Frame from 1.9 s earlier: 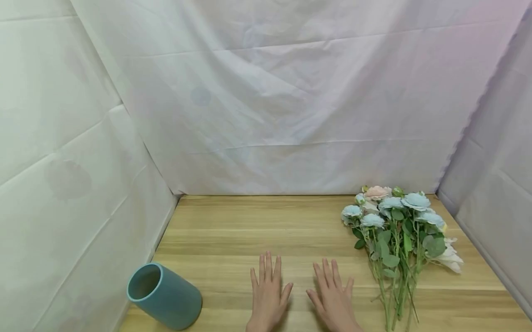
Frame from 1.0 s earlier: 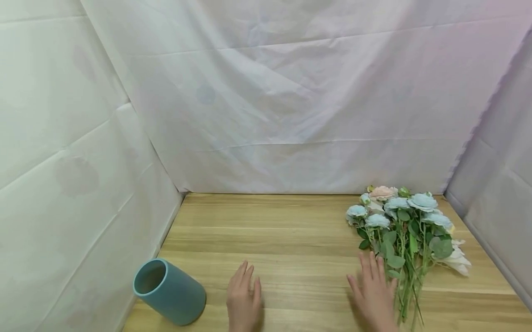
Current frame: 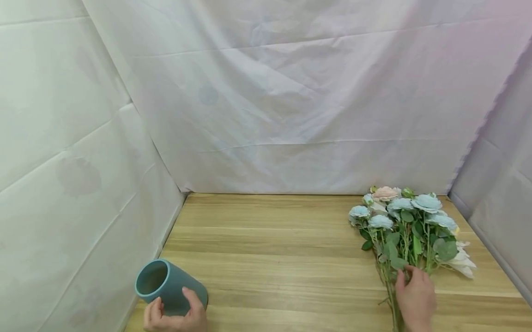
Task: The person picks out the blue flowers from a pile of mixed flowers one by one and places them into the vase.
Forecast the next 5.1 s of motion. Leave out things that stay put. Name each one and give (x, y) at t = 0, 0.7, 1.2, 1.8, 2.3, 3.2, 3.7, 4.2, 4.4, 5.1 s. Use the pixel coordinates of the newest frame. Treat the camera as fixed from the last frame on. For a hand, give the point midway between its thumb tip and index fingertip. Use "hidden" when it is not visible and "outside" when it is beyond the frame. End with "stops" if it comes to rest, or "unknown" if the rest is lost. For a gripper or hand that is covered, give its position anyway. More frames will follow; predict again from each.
teal ceramic vase: (172, 291) (171, 291) (171, 291) (174, 288) (176, 285) (178, 282) stops
light blue flower stem: (406, 225) (406, 225) (406, 225) (406, 224) (407, 221) (408, 219) (410, 216) (410, 213) (409, 210) (401, 205)
left hand: (169, 300) (155, 290) (154, 290) (158, 288) (159, 286) (162, 280) stops
right hand: (408, 273) (416, 271) (410, 273) (413, 266) (416, 264) (421, 261) (424, 259) (424, 258) (423, 255) (416, 251)

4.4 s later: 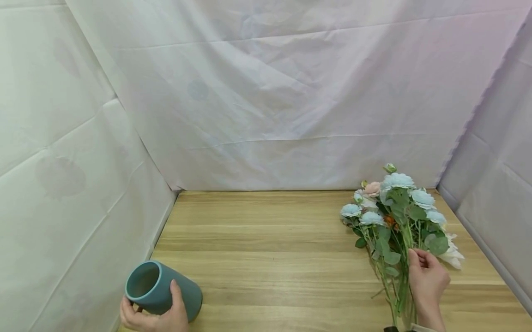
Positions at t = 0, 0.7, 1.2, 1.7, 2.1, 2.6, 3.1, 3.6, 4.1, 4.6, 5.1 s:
teal ceramic vase: (165, 292) (164, 292) (165, 292) (169, 291) (169, 290) (175, 288) (178, 287) (185, 284) (189, 282) (196, 281) (199, 280)
light blue flower stem: (403, 207) (395, 203) (385, 201) (380, 200) (375, 199) (371, 199) (371, 199) (370, 199) (368, 198) (365, 198) (361, 198)
left hand: (147, 293) (146, 292) (147, 291) (152, 289) (152, 289) (158, 286) (163, 285) (170, 283) (174, 281) (182, 279) (185, 278)
right hand: (417, 253) (409, 248) (400, 249) (395, 249) (388, 249) (384, 248) (383, 248) (383, 248) (380, 248) (378, 248) (375, 248)

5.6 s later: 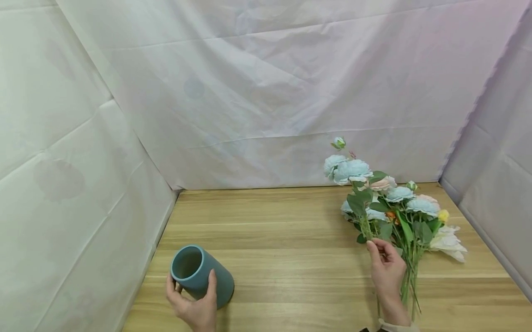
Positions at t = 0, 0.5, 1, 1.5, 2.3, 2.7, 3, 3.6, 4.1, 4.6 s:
teal ceramic vase: (203, 277) (203, 277) (205, 275) (211, 272) (215, 270) (220, 269) (224, 268) (228, 266) (234, 265) (238, 263)
light blue flower stem: (357, 194) (349, 194) (343, 194) (340, 194) (334, 194) (332, 194) (331, 194) (329, 193) (325, 194) (322, 194)
left hand: (190, 275) (190, 275) (193, 272) (200, 271) (205, 268) (210, 266) (215, 264) (219, 263) (226, 261) (230, 260)
right hand: (372, 244) (364, 244) (359, 243) (356, 243) (350, 243) (349, 243) (349, 243) (346, 243) (342, 243) (341, 244)

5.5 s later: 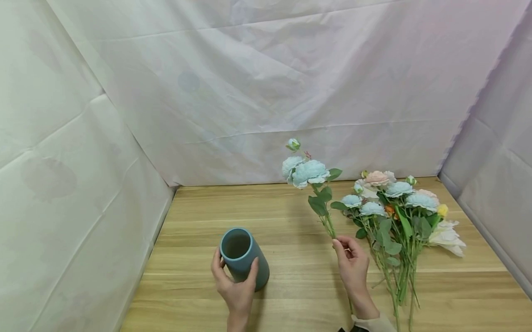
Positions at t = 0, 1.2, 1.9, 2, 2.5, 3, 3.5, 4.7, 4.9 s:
teal ceramic vase: (244, 259) (253, 256) (259, 255) (260, 256) (264, 254) (265, 254) stops
light blue flower stem: (316, 192) (308, 193) (306, 193) (306, 193) (304, 193) (303, 194) (303, 194) (308, 188) (305, 189)
left hand: (238, 256) (247, 254) (254, 251) (255, 251) (259, 251) (263, 249) (264, 249) (317, 268) (318, 270)
right hand: (336, 242) (329, 244) (328, 244) (327, 244) (326, 244) (325, 244) (325, 244) (318, 238) (315, 240)

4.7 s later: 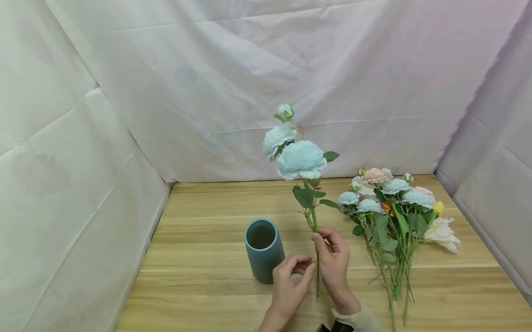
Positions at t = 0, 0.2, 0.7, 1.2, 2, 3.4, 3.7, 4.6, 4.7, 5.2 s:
light blue flower stem: (306, 185) (304, 186) (298, 190) (300, 192) (274, 187) (198, 124) (211, 130) (221, 144) (224, 146) (229, 154)
left hand: (315, 265) (316, 267) (312, 265) (310, 265) (292, 259) (256, 219) (258, 216) (257, 220) (258, 222) (258, 227)
right hand: (315, 235) (312, 237) (307, 240) (305, 243) (319, 244) (333, 247) (339, 247) (345, 247) (346, 247) (352, 246)

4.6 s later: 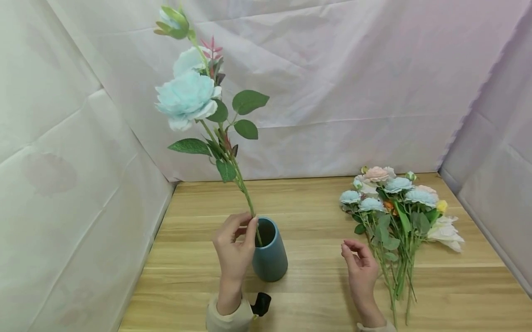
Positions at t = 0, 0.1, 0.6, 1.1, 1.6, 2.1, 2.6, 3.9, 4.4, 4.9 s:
light blue flower stem: (220, 143) (223, 145) (228, 153) (235, 156) (236, 157) (239, 156) (232, 158) (221, 192) (230, 201) (244, 204)
left hand: (257, 219) (257, 220) (258, 226) (259, 229) (257, 233) (256, 235) (254, 233) (258, 239) stops
right hand: (346, 245) (346, 246) (353, 245) (360, 246) (378, 247) (385, 250) (395, 256) (384, 264) (384, 267) (379, 266)

